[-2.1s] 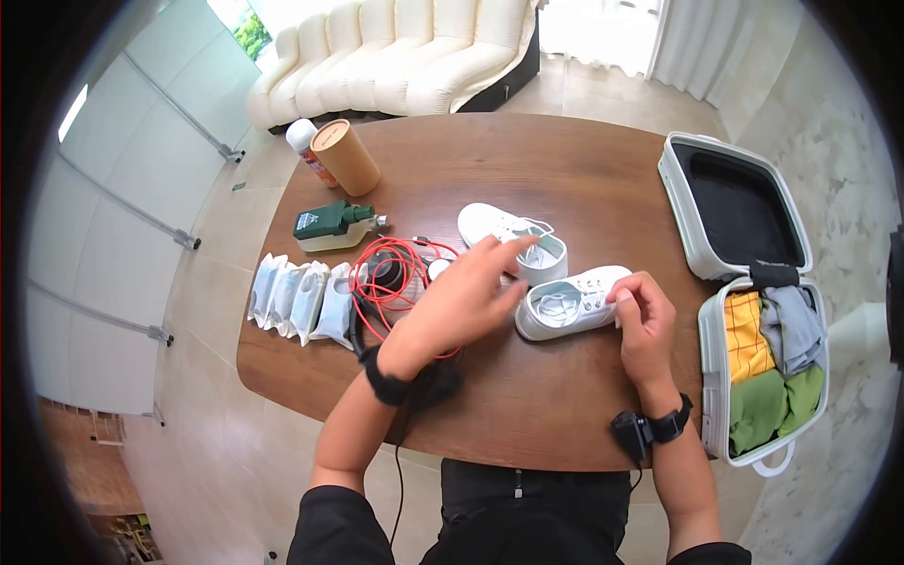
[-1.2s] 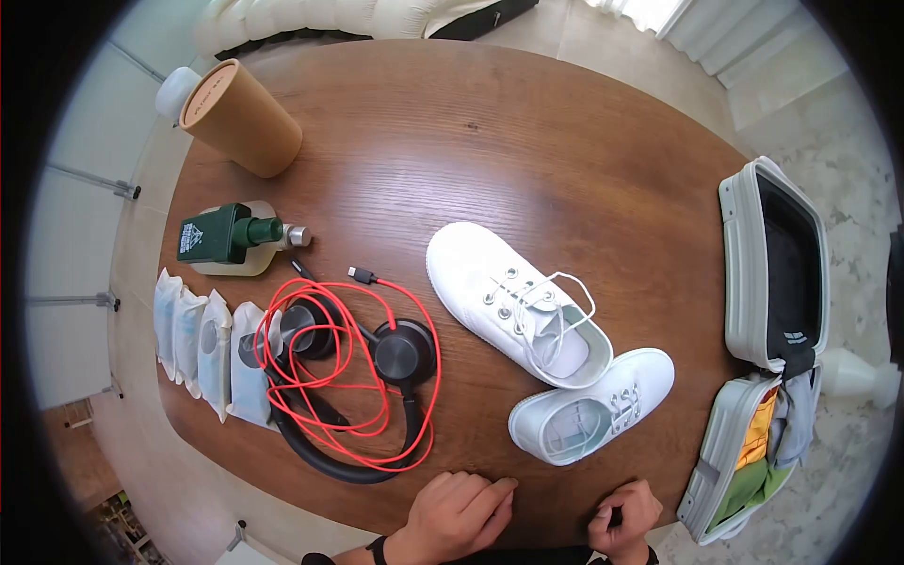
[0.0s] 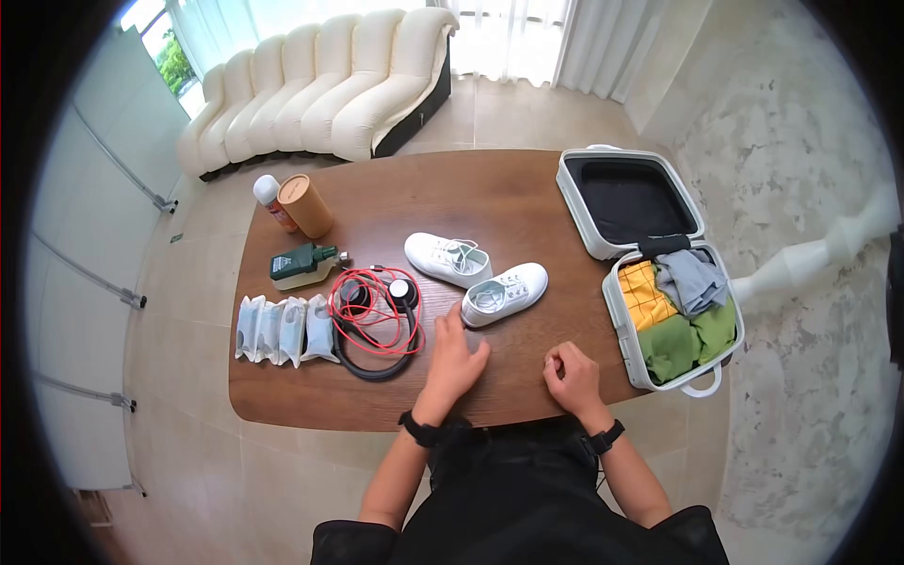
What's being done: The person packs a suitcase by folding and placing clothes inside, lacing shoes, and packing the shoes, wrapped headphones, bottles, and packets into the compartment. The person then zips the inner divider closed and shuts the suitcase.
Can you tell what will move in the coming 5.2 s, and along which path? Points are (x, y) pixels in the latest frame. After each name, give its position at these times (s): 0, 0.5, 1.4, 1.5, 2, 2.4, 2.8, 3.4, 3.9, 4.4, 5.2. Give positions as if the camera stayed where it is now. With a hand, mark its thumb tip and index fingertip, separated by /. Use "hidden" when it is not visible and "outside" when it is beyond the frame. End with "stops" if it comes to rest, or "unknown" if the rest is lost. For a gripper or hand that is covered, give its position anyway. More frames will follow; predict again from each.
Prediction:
white lace-up sneaker: (504, 294) (542, 290) (454, 233) (454, 234) (453, 233) (593, 163) (689, 194) (733, 218) (757, 254) (789, 263) (784, 276)
white lace-up sneaker: (448, 260) (448, 260) (448, 260) (448, 260) (440, 261) (575, 177) (677, 197) (723, 220) (746, 258) (780, 255) (772, 273)
small white suitcase: (651, 254) (651, 254) (651, 254) (651, 254) (651, 254) (651, 254) (651, 254) (651, 254) (649, 259) (667, 241) (654, 247)
left hand: (482, 344)/(461, 306) (490, 380)/(496, 371) (488, 386)/(491, 380) (489, 385)/(491, 380) (488, 381)/(492, 376) (488, 381)/(492, 378) (490, 379)/(497, 375) (635, 303)/(644, 287) (625, 348)/(628, 328) (653, 331)/(666, 319) (670, 339)/(671, 327)
right hand: (549, 361)/(552, 359) (534, 326)/(570, 277) (472, 262)/(473, 221) (473, 265)/(473, 224) (469, 259)/(477, 232) (601, 188)/(606, 179) (693, 206)/(692, 211) (736, 240)/(734, 232) (755, 283)/(754, 267) (783, 269)/(775, 260) (779, 284)/(766, 276)

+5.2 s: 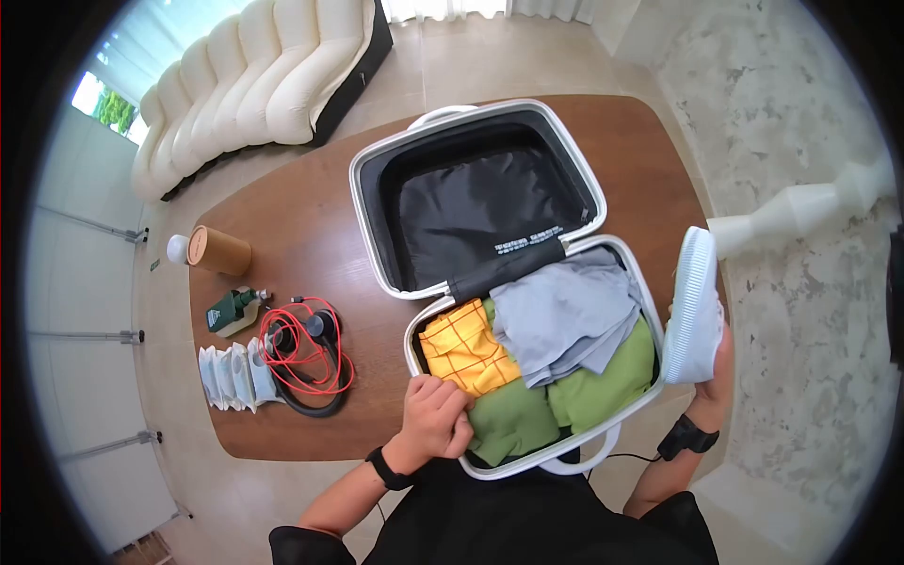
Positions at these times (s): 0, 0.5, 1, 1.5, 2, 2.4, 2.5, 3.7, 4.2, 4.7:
white lace-up sneaker: (715, 311) hidden hidden hidden hidden hidden hidden (514, 318) (513, 314) hidden
white lace-up sneaker: (694, 307) (687, 390) (596, 415) (557, 411) (557, 393) (565, 391) (568, 392) (475, 360) (473, 352) (574, 378)
small white suitcase: (507, 271) (528, 271) (519, 274) (525, 263) (522, 277) (529, 281) (520, 282) (403, 287) (408, 305) (408, 305)
black fabric divider flap: (483, 212) (483, 212) (483, 212) (483, 212) (483, 212) (483, 212) (483, 212) (430, 349) (425, 342) (401, 237)
left hand: (463, 419)/(463, 408) (434, 354)/(439, 314) (392, 350)/(361, 337) (479, 392)/(447, 393) (381, 335)/(369, 295) (373, 337)/(387, 289) (367, 340)/(376, 293) (398, 431)/(398, 401) (394, 409)/(397, 399) (266, 239)/(265, 222)
right hand: (700, 325)/(691, 299) (694, 415)/(695, 375) (595, 442)/(619, 380) (557, 441)/(572, 382) (562, 421)/(575, 378) (570, 417)/(591, 373) (573, 414)/(594, 369) (513, 371)/(542, 318) (508, 364)/(537, 309) (601, 390)/(590, 349)

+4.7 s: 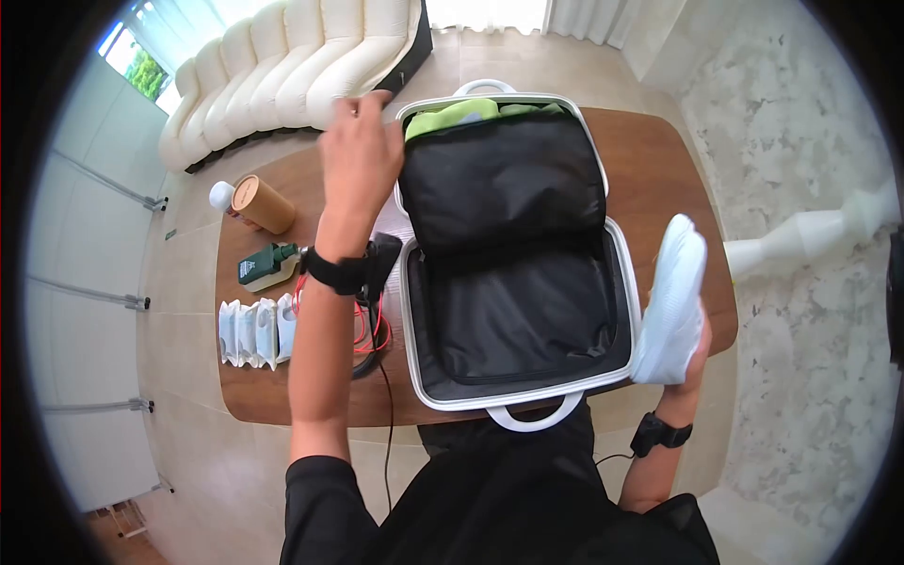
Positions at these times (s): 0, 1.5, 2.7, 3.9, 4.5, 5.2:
white lace-up sneaker: (671, 302) (447, 305) stops
left hand: (408, 126)/(409, 112) (436, 351)/(428, 303) (433, 350)/(421, 345) (433, 347)/(431, 333) stops
right hand: (692, 314)/(674, 286) (465, 329)/(505, 278) (469, 326)/(511, 284) (469, 325)/(507, 280) stops

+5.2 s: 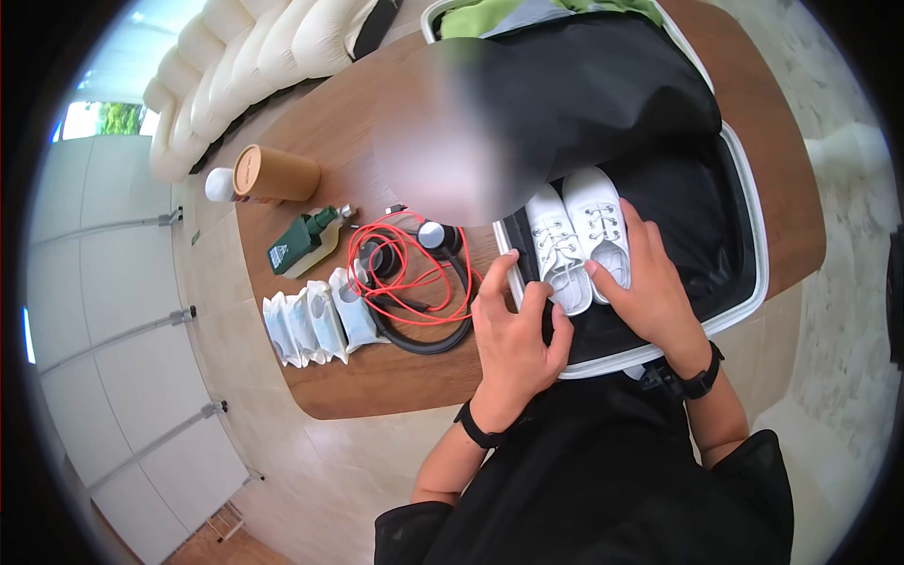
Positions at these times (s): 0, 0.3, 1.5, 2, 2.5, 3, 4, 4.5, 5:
pale blue wipes packet: (355, 308) (355, 308) (353, 308) (353, 305) (342, 317) (330, 334) (308, 313) (304, 322) (303, 324)
pale blue wipes packet: (326, 319) (326, 319) (326, 319) (326, 319) (318, 315) (307, 318) hidden hidden hidden
left hand: (551, 310)/(547, 294) (551, 311)/(546, 294) (374, 332)/(337, 322) (377, 331)/(339, 319) (367, 342)/(322, 332) (356, 354)/(311, 350) (324, 335)/(287, 322) (314, 338)/(287, 332) (464, 323)/(426, 279)

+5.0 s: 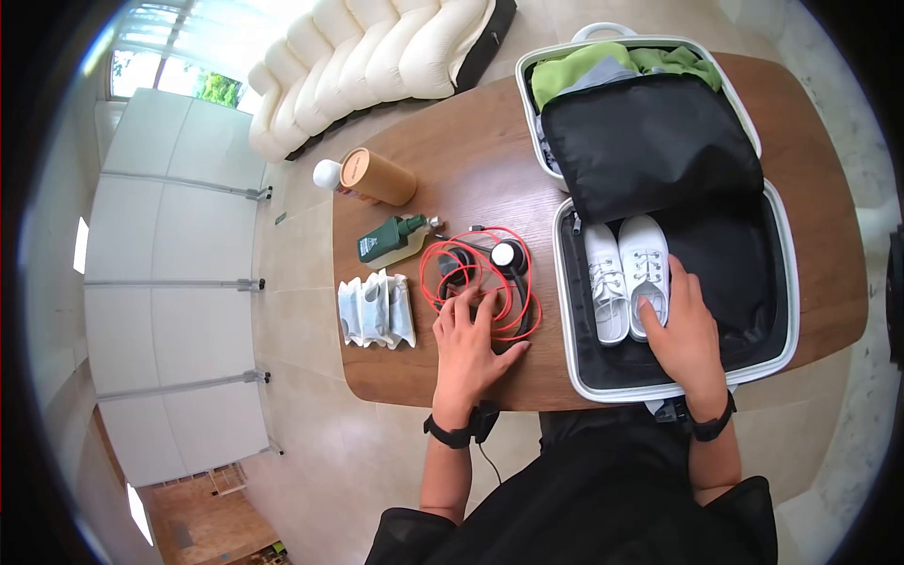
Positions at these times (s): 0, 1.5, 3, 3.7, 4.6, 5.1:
black headphones with red cable: (477, 284) (437, 236) (487, 56) (411, 109) (436, 181) (341, 215)
left hand: (516, 337)/(491, 291) (363, 311)/(309, 243) (544, 160)/(512, 102) (364, 135)/(409, 123) (378, 152)/(419, 171) (360, 150)/(408, 168)
right hand: (648, 303)/(673, 259) (466, 262)/(415, 177) outside/(549, 25) (489, 38)/(469, 50) outside outside

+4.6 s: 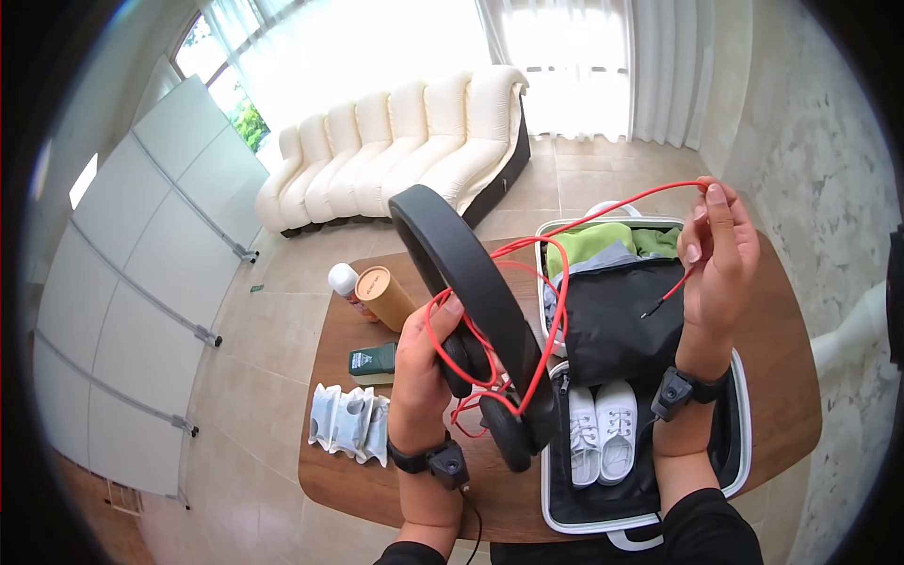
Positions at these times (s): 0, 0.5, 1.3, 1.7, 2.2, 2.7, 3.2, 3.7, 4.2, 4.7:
black headphones with red cable: (477, 332) (392, 337) (401, 340) (427, 339) (404, 357) (422, 359) (413, 372) (404, 365) (429, 346) (373, 376)
left hand: (445, 294)/(472, 321) (434, 288)/(471, 319) (424, 277)/(478, 304) (406, 270)/(460, 269) (385, 277)/(434, 281) (389, 277)/(425, 281) (368, 292)/(412, 297) (376, 280)/(419, 285) (396, 270)/(438, 292) (328, 298)/(382, 289)
right hand: (718, 189)/(696, 183) (726, 202)/(713, 201) (534, 301)/(527, 273) (518, 333)/(508, 307) (536, 380)/(517, 359) (532, 370)/(512, 356) (534, 378)/(509, 362) (535, 373)/(512, 353) (550, 351)/(534, 336) (602, 281)/(601, 269)

